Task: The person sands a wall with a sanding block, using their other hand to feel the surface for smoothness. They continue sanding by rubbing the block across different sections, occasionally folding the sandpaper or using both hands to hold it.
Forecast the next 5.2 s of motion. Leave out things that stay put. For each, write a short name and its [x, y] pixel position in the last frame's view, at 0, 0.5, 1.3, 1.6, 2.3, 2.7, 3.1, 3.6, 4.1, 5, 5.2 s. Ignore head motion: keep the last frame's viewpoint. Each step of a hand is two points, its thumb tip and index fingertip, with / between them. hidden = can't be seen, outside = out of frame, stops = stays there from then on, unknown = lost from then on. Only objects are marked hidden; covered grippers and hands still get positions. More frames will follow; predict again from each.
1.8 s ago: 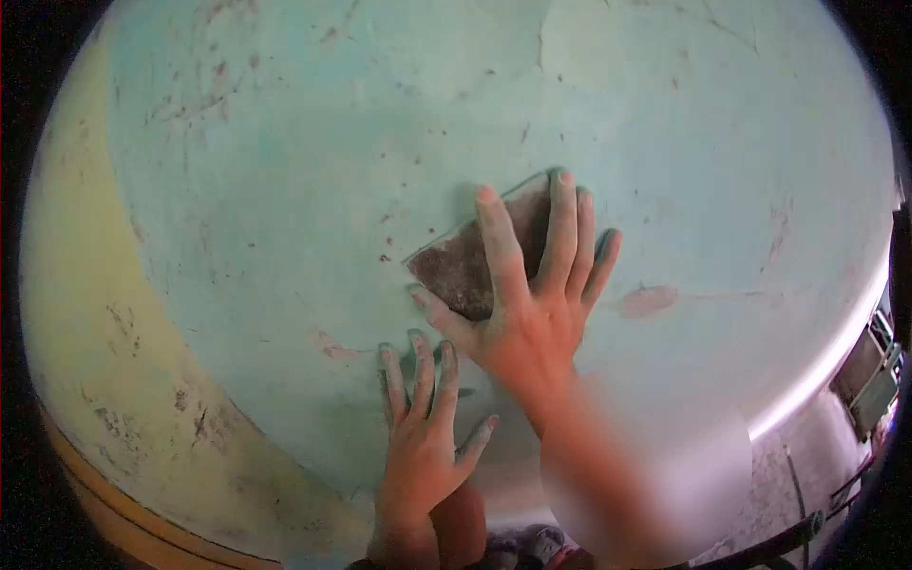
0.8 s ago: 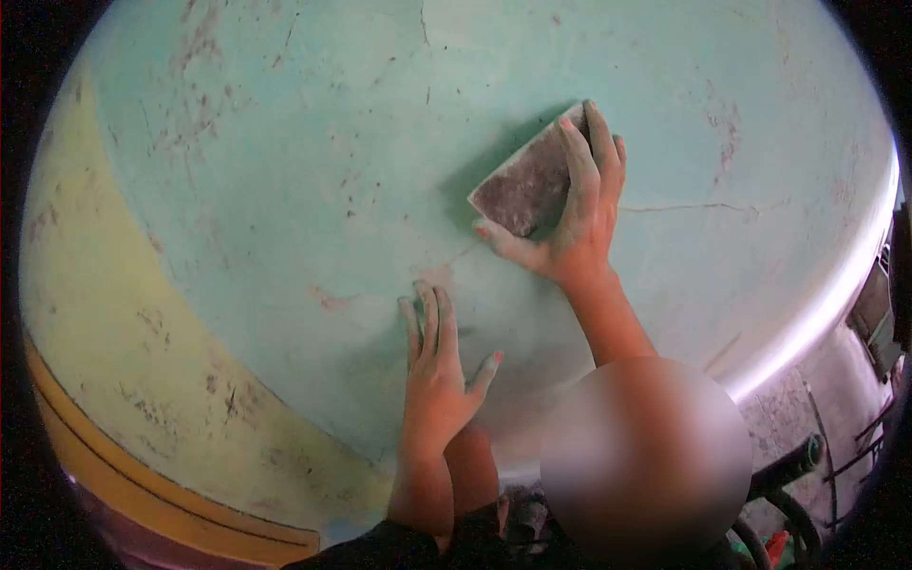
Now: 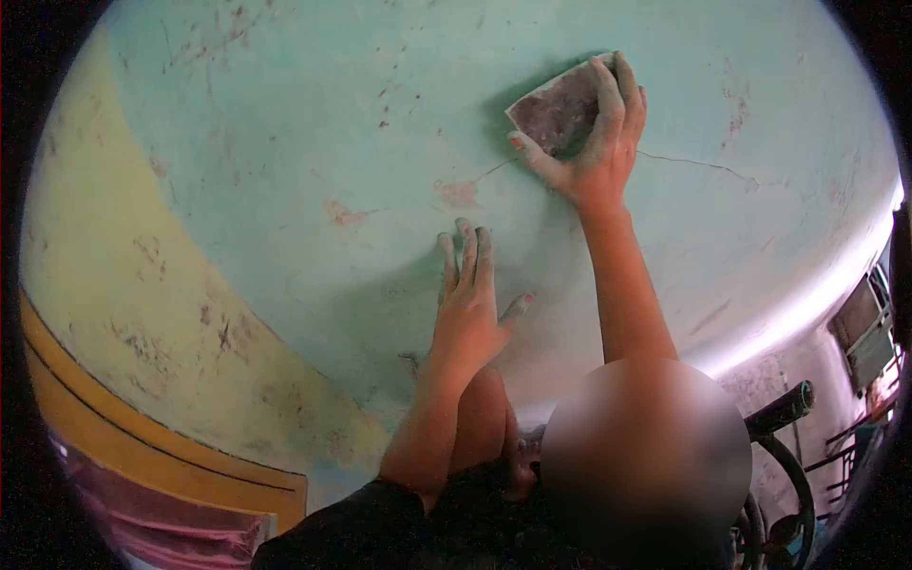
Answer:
dark rectangular sandpaper block: [564, 110] [560, 110] [554, 103] [550, 105] [574, 34] [552, 83] [491, 70] [586, 78] [456, 124] [584, 78] [476, 108]
left hand: [523, 297]/[481, 229] [544, 318]/[534, 263] [588, 410]/[598, 401] [588, 387]/[597, 380] [599, 406]/[603, 397] [593, 414]/[596, 402] [565, 367]/[564, 352] [554, 409]/[549, 396] [570, 409]/[565, 400] [569, 403]/[567, 394] [561, 400]/[562, 388]
right hand: [510, 133]/[594, 62] [507, 136]/[585, 65] [514, 127]/[580, 60] [509, 133]/[568, 60] [523, 47]/outside [510, 114]/[579, 36] [459, 108]/[509, 17] [528, 103]/[612, 35] [422, 166]/[440, 81] [524, 84]/[625, 50] [461, 127]/[515, 45]

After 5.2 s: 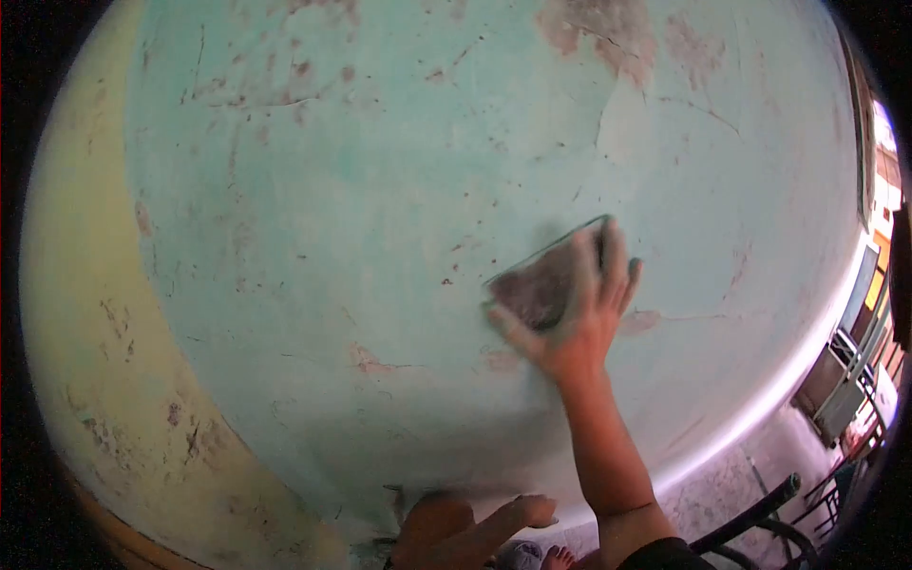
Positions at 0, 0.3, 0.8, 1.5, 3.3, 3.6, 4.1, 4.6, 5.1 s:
dark rectangular sandpaper block: [549, 281] [553, 285] [650, 259] [654, 266] [654, 265] [655, 264] [662, 269] [621, 278] [624, 283]
left hand: [555, 525]/[552, 513] [534, 442]/[539, 395] [511, 410]/[477, 354] unknown
right hand: [520, 292]/[606, 225] [520, 305]/[601, 227] [599, 269]/[688, 219] [610, 277]/[689, 226] [610, 274]/[685, 228] [613, 273]/[694, 227] [612, 287]/[706, 233] [571, 307]/[647, 235] [578, 298]/[662, 237]

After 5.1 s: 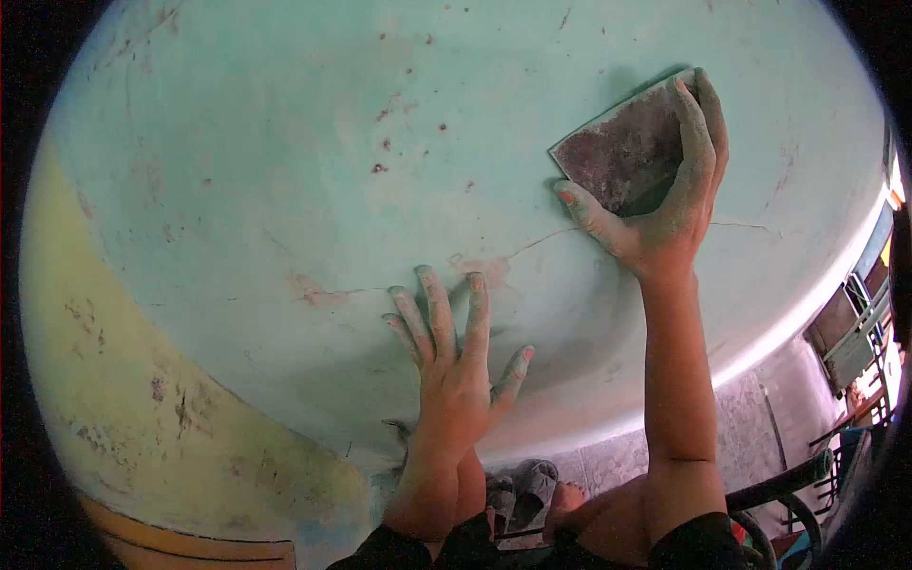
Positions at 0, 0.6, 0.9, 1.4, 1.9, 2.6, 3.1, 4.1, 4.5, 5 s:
dark rectangular sandpaper block: [627, 152] [590, 163] [593, 161] [549, 188] [668, 106] [670, 114] [554, 155] [665, 132] stops
right hand: [562, 178]/[681, 83] [524, 197]/[630, 93] [522, 198]/[626, 93] [505, 225]/[595, 105] [586, 111]/[720, 64] [593, 115]/[715, 70] [505, 206]/[597, 71] [594, 147]/[708, 81] stops

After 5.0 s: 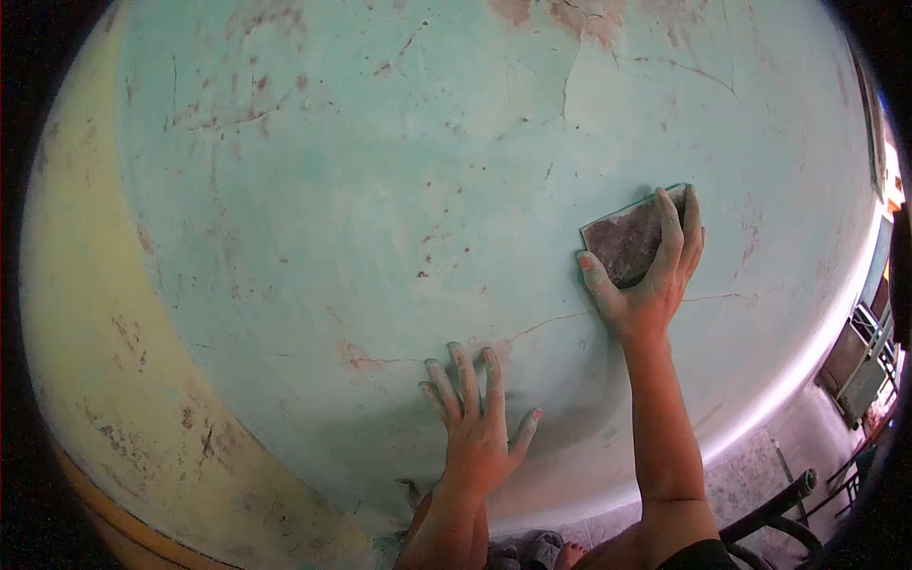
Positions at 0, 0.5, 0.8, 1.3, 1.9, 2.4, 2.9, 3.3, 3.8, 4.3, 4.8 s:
dark rectangular sandpaper block: [633, 239] [630, 242] [624, 245] [616, 250] [541, 264] [604, 233] [686, 226] [691, 228] [734, 256] [704, 259] [538, 400]

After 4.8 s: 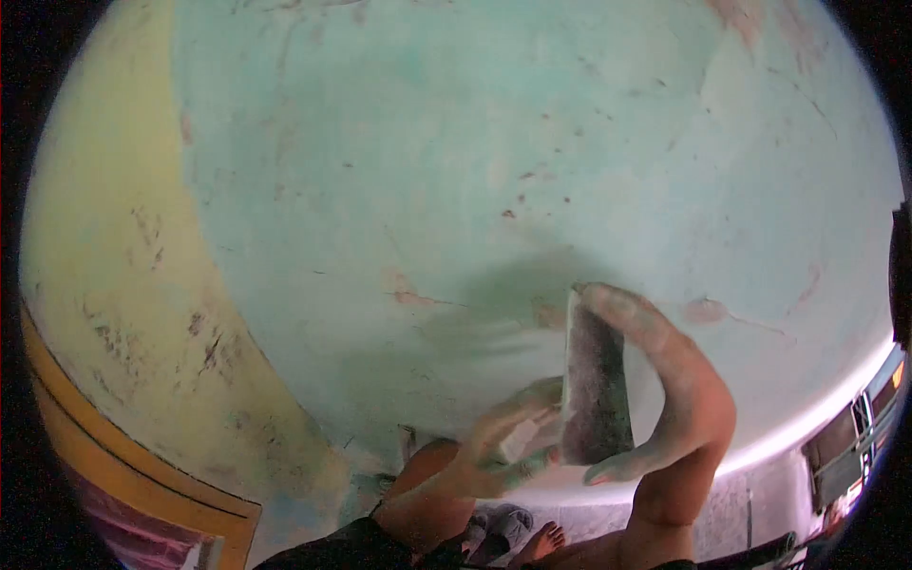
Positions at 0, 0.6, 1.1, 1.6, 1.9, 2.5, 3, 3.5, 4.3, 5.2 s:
dark rectangular sandpaper block: [596, 382] [648, 346] [707, 279] [742, 229] [739, 219] [594, 218] [567, 159] [499, 79] [400, 154] [409, 1]
left hand: [540, 474]/[560, 394] [535, 419]/[545, 365] [497, 351]/[436, 292] [518, 356]/[468, 292] [524, 357]/[466, 292] [523, 357]/[467, 294] [524, 360]/[474, 298] [526, 362]/[484, 298] [431, 325]/[341, 296] [439, 328]/[341, 293]
right hand: [591, 479]/[604, 294] [591, 404]/[632, 258] unknown

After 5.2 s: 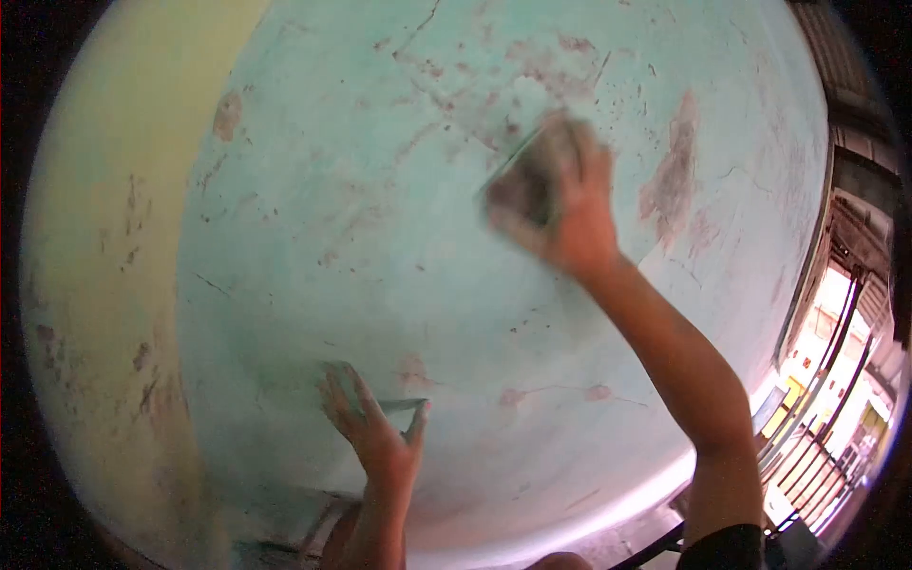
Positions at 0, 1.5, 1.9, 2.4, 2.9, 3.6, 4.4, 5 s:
dark rectangular sandpaper block: [530, 178] [658, 331] [661, 332] [656, 326] [643, 325] [627, 329] [603, 347] [593, 342]
right hand: [490, 242]/[495, 147] [615, 340]/[664, 316] [628, 334]/[674, 315] [619, 334]/[670, 306] [613, 338]/[659, 307] [594, 349]/[644, 303] [565, 357]/[631, 323] [556, 353]/[619, 317]

